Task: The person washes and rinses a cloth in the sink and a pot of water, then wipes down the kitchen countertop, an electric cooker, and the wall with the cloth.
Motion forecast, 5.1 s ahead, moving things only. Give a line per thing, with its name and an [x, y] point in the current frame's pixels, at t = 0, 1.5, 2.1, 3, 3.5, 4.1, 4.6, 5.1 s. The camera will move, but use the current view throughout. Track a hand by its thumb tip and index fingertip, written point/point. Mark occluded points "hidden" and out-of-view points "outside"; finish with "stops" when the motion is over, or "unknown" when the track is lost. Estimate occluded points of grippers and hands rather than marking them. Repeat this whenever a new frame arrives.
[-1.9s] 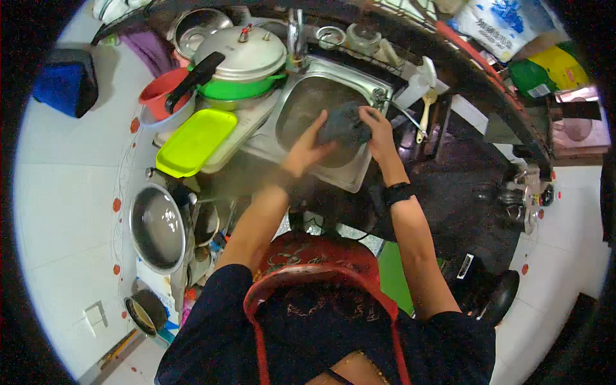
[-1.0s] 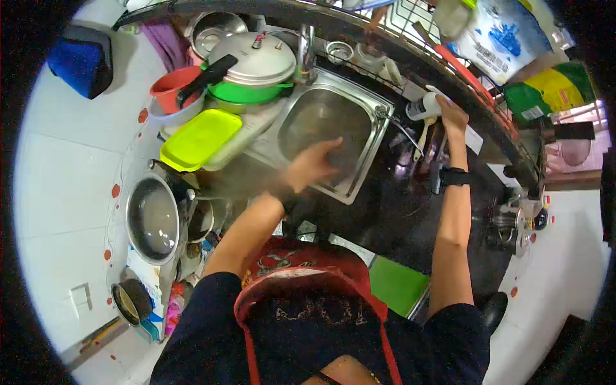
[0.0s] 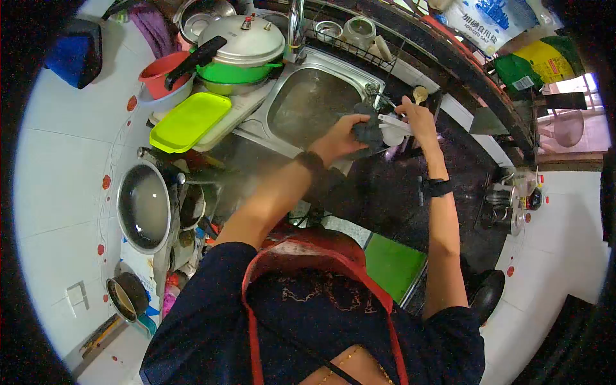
blue-gray cloth: [367, 128] [363, 129] [361, 128] [360, 129] [343, 113] [350, 109] [355, 111] [343, 124]
left hand: [366, 123]/[370, 119] [357, 107]/[370, 111] [354, 107]/[368, 112] [357, 107]/[368, 112] [335, 94]/[348, 97] [339, 92]/[355, 94] [340, 94]/[358, 96] [335, 103]/[349, 104]
right hand: [403, 99]/[400, 110] [382, 120]/[417, 115] [380, 119]/[420, 112] [383, 121]/[419, 112] [382, 119]/[420, 110] [384, 122]/[419, 113] [387, 121]/[421, 115] [391, 127]/[408, 116]

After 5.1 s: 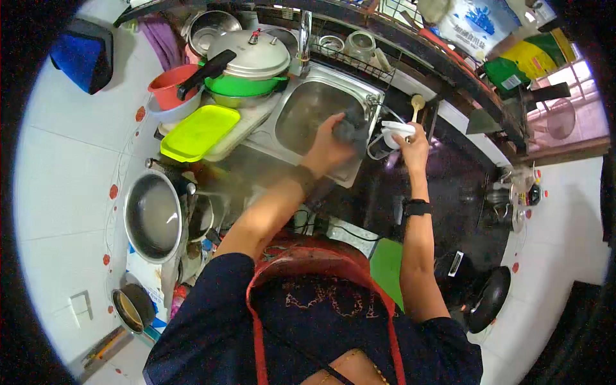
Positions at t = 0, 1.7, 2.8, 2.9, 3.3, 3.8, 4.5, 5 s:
blue-gray cloth: [350, 132] [302, 115] [311, 126] [296, 131] [308, 126] [308, 130] [313, 118] [320, 132]
white spray bottle: [394, 137] [409, 97] stops
left hand: [342, 112]/[355, 113] [308, 131]/[309, 124] [297, 120]/[313, 124] [307, 131]/[310, 124] [308, 132]/[310, 126] [289, 112]/[296, 119] [310, 118]/[314, 117] [307, 108]/[316, 114]
right hand: [394, 133]/[408, 122] [299, 106]/[308, 108] [310, 110]/[312, 109] [286, 122]/[295, 119] [304, 104]/[314, 111] [312, 117]/[317, 116] [305, 107]/[315, 113] [315, 113]/[315, 115]

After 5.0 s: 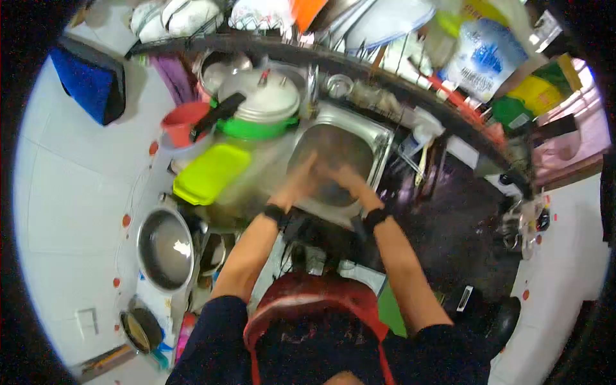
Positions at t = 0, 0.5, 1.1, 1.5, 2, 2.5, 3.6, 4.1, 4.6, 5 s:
blue-gray cloth: [329, 179] [312, 172] [330, 178] [333, 172] [311, 173] [312, 169] [306, 161] [314, 158] [327, 182] [326, 178]
left hand: [316, 155]/[326, 160] [312, 155]/[319, 158] [327, 154]/[334, 157] [326, 170]/[330, 170] [301, 151]/[314, 155] [312, 156]/[321, 155] [301, 145]/[315, 146] [313, 152]/[320, 152] [321, 158]/[328, 159] [315, 171]/[314, 172]
right hand: [324, 162]/[324, 162] [307, 163]/[313, 156] [325, 146]/[334, 150] [326, 152]/[327, 146] [310, 166]/[312, 162] [306, 156]/[312, 160] [313, 143]/[314, 139] [311, 151]/[315, 147] [322, 149]/[329, 149] [335, 160]/[334, 153]

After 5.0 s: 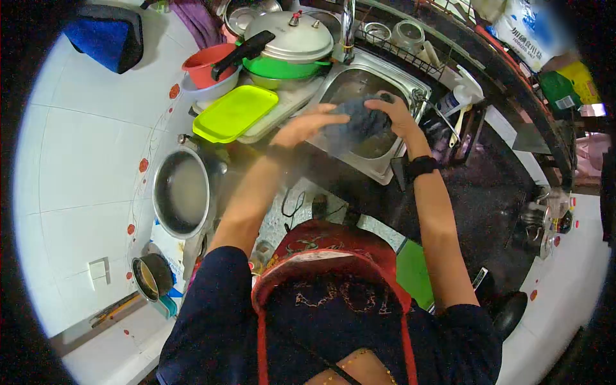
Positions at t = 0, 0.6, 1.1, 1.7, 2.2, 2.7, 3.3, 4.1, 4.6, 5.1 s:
blue-gray cloth: [358, 121] [350, 124] [355, 134] [351, 114] [337, 110] [343, 122] [341, 120] [278, 214] [267, 245] [274, 243]
left hand: [346, 112]/[346, 114] [345, 99]/[354, 100] [347, 102]/[356, 111] [333, 98]/[344, 103] [342, 97]/[350, 100] [347, 100]/[357, 101] [313, 93]/[324, 95] [267, 215]/[279, 212] [262, 248]/[272, 245] [267, 245]/[277, 242]
right hand: [369, 103]/[369, 97] [345, 90]/[348, 89] [355, 104]/[358, 105] [351, 101]/[356, 92] [333, 97]/[339, 98] [342, 92]/[347, 96] [364, 121]/[360, 111] [275, 192]/[278, 184] [261, 151]/[261, 146] [272, 155]/[272, 151]

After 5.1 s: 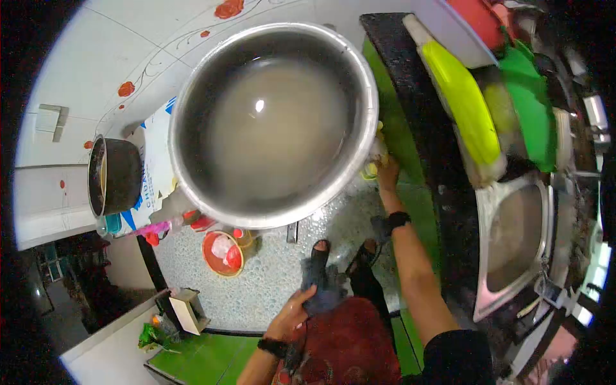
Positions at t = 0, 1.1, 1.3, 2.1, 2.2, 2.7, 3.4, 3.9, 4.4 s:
blue-gray cloth: [322, 286] [535, 370] [518, 383] [519, 379] [520, 375] [514, 377] outside outside outside
yellow detergent jug with pump: [375, 157] outside outside outside outside outside [485, 382] [488, 380] [489, 375]
left hand: [314, 285]/[324, 283] outside/[520, 371] outside/[516, 376] [515, 381]/[518, 377] [521, 374]/[523, 370] [524, 373]/[528, 370] [505, 381]/outside [502, 384]/outside outside
right hand: [381, 158]/[384, 153] outside outside outside outside outside [524, 357]/[518, 350] [526, 356]/[518, 350] [528, 350]/[523, 343]

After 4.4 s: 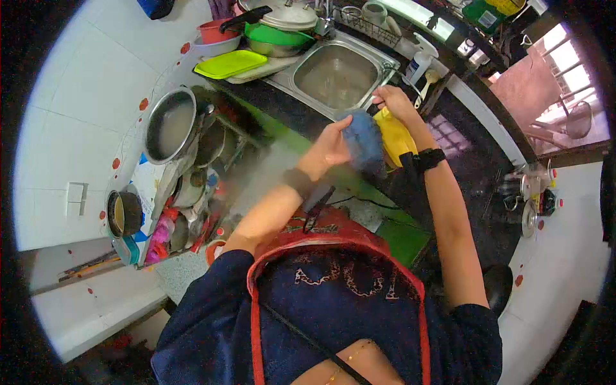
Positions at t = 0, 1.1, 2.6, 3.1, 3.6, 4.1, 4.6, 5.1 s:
blue-gray cloth: [363, 141] [369, 136] [267, 156] [227, 162] [218, 152] [253, 128] [336, 83] [334, 72]
yellow detergent jug with pump: [395, 138] [398, 139] [288, 124] [244, 117] hidden hidden hidden hidden
left hand: [352, 113]/[370, 117] [357, 108]/[375, 112] [249, 142]/[265, 138] [220, 160]/[232, 159] [212, 150]/[220, 150] [227, 117]/[243, 117] [334, 72]/[341, 74] [336, 53]/[343, 58]
right hand: [377, 87]/[375, 93] [381, 87]/[378, 92] [292, 109]/[295, 97] [242, 117]/[241, 110] [248, 118]/[249, 121] [268, 102]/[266, 107] [316, 51]/[325, 59] [343, 47]/[344, 50]

